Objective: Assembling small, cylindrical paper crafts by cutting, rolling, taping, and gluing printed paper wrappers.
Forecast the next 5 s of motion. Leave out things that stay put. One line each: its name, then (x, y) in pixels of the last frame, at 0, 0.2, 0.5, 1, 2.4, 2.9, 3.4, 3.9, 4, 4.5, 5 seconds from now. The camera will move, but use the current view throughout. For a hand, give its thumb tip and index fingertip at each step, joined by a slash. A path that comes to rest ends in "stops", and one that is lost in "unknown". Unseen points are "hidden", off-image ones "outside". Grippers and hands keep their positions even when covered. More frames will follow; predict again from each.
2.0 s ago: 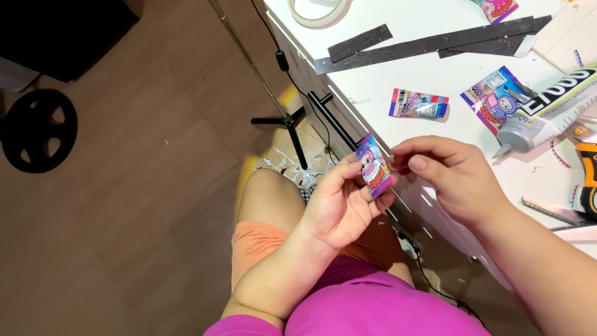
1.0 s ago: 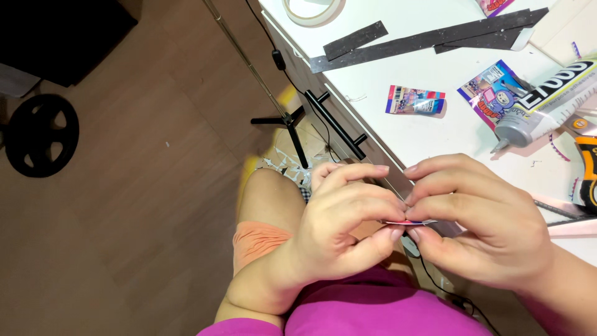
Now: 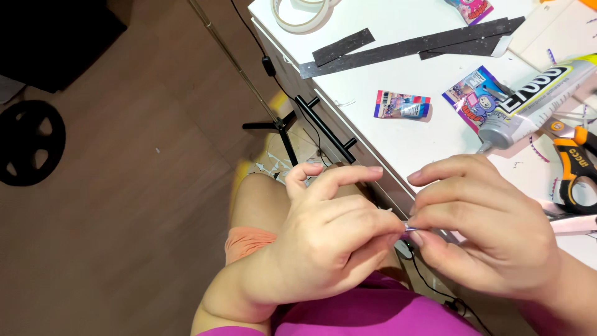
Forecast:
small blue-purple bunny paper packet: (409, 229) (406, 224) (400, 219) (377, 157) (375, 165) (383, 197) (385, 195) (386, 204) (384, 183) (388, 154) (402, 157)
left hand: (395, 223)/(396, 229) (389, 218)/(397, 226) (387, 214)/(390, 219) (345, 162)/(337, 161) (363, 177)/(355, 156) (379, 192)/(374, 195) (380, 180)/(378, 181) (376, 182)/(373, 185) (366, 168)/(365, 170) (366, 150)/(366, 147) (372, 157)/(372, 152)
right hand: (415, 231)/(416, 225) (414, 228)/(413, 218) (414, 219)/(415, 210) (387, 201)/(404, 131) (401, 167)/(402, 166) (388, 196)/(389, 193) (391, 183)/(387, 184) (387, 179)/(380, 180) (390, 179)/(377, 158) (390, 165)/(393, 141) (402, 164)/(405, 146)

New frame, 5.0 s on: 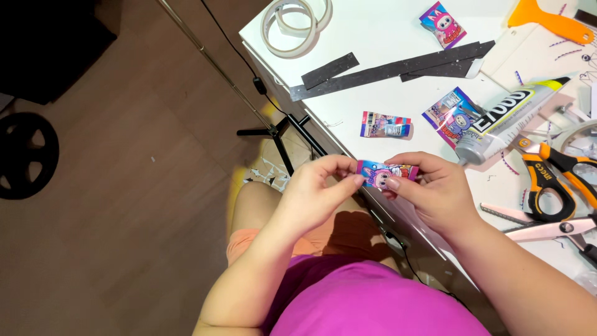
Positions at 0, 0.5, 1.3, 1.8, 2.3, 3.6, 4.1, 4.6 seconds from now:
small blue-purple bunny paper packet: (386, 175) (388, 183) (375, 92) (381, 57) stops
rolled printed wrapper with barcode: (385, 125) (385, 125) (385, 125) (385, 125) (390, 124) (388, 23) stops
left hand: (358, 179)/(358, 174) (363, 172)/(364, 156) (349, 87)/(350, 90) (363, 39)/(360, 42) (377, 143)/(388, 112) (362, 17)/outside (434, 80)/(430, 85) (388, 118)/(396, 123)
right hand: (387, 182)/(388, 165) (384, 190)/(388, 170) (428, 217)/(428, 202) (411, 214)/(412, 204) (408, 211)/(406, 202) (396, 218)/(395, 209) unknown

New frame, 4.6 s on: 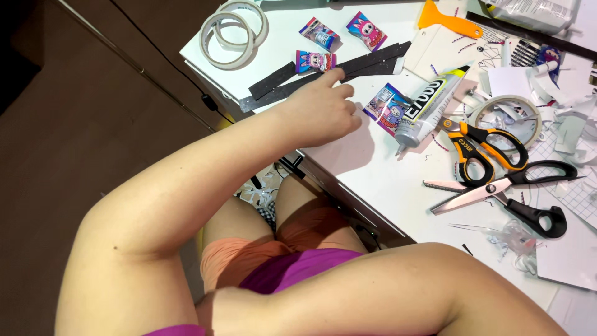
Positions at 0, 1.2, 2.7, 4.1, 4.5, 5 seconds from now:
flat printed wrapper with white back: (390, 109) (386, 116) (341, 149) (352, 146) (357, 146) (360, 146)
E7000 glue tube: (429, 105) (433, 105) (449, 96) stops
left hand: (335, 120)/(343, 123) (378, 170)/(385, 130) (324, 170)/(318, 145) (312, 137)/(333, 123) (316, 139)/(335, 126) (326, 140)/(337, 129)

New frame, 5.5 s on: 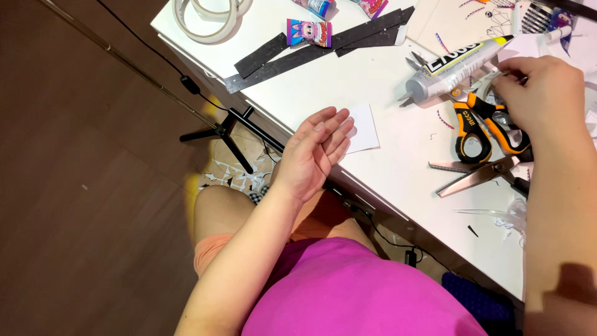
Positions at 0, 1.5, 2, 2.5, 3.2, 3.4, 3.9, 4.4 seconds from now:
flat printed wrapper with white back: (356, 129) (341, 131) (345, 115) (358, 115) stops
E7000 glue tube: (454, 68) (454, 68) (454, 68) (454, 67) (445, 94) (449, 103) (454, 97) (432, 108)
left hand: (325, 126)/(333, 111) (329, 160)/(325, 121) (326, 143)/(324, 119) (349, 123)/(344, 107) (351, 118)/(364, 94) (351, 119)/(364, 95) (352, 123)/(365, 97) (351, 125)/(364, 102)
right hand: (502, 81)/(501, 66) (342, 201)/(352, 142) (467, 101)/(479, 88) (438, 49)/(514, 18) (443, 94)/(474, 68) (454, 102)/(489, 74) (462, 94)/(476, 72) (429, 113)/(467, 75)

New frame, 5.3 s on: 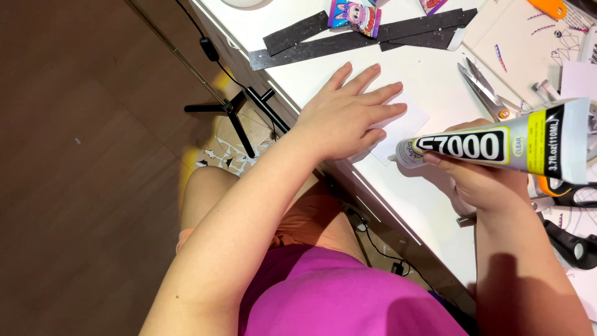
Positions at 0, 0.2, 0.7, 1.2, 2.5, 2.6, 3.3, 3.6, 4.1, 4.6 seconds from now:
E7000 glue tube: (480, 146) (481, 147) (480, 144) (484, 138) (495, 125) (494, 124) (500, 120) (509, 115) (518, 111) (522, 106)
right hand: (428, 157)/(448, 140) (427, 159)/(444, 143) (430, 153)/(448, 142) (435, 148)/(466, 125) (444, 136)/(477, 121) (445, 136)/(475, 120) (450, 130)/(481, 118) (456, 126)/(496, 98) (464, 121)/(491, 109) (471, 115)/(544, 72)

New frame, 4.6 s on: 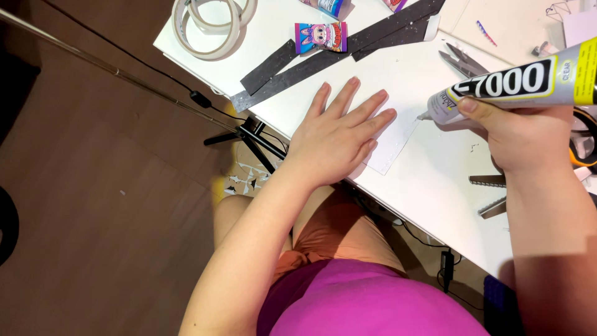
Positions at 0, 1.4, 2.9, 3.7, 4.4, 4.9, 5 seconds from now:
E7000 glue tube: (513, 83) (498, 96) (463, 123) (487, 99) (506, 82) (530, 76) (550, 65)
right hand: (461, 103)/(530, 41) (443, 121)/(478, 77) (417, 148)/(443, 133) (441, 123)/(470, 94) (458, 103)/(518, 39) (499, 86)/(490, 75) (534, 77)/(506, 68)

